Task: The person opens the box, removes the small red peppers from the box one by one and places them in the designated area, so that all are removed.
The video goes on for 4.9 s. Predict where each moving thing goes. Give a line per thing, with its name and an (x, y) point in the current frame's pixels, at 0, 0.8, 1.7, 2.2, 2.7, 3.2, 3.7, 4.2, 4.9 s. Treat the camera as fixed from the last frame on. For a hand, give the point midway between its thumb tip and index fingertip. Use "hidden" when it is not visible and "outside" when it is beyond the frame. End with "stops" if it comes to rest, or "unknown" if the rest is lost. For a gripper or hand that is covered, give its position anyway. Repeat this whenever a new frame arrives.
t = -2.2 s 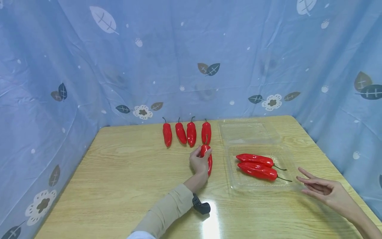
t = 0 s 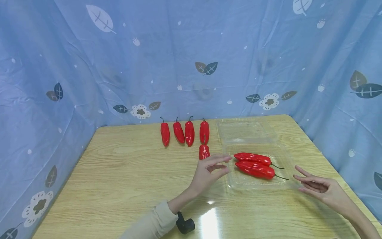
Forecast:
red pepper: (255, 170) (255, 170) (255, 170) (259, 175) (261, 171) (251, 174) (232, 178) (213, 182) (195, 179)
left hand: (231, 166) (266, 172) (277, 174) (276, 182) (280, 172) (269, 172) (249, 169) (227, 168) (199, 159)

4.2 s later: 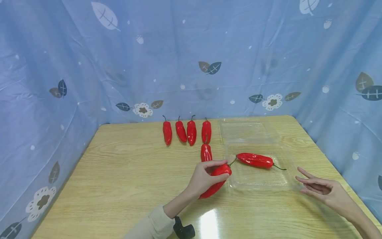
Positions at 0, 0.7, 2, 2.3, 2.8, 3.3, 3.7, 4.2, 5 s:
red pepper: (216, 182) (198, 178) (191, 162) (192, 162) (192, 162) (193, 158) stops
left hand: (230, 168) (202, 159) (193, 148) (193, 147) (190, 146) (186, 144) (209, 162) (236, 177) (269, 170)

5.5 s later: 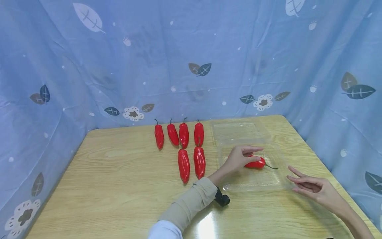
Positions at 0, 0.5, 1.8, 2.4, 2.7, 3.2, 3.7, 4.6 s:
red pepper: (249, 162) (248, 164) (252, 167) (232, 166) (218, 165) (190, 168) (171, 173) (172, 167)
left hand: (265, 155) (262, 167) (268, 165) (247, 160) (231, 155) (195, 153) (172, 155) (173, 152)

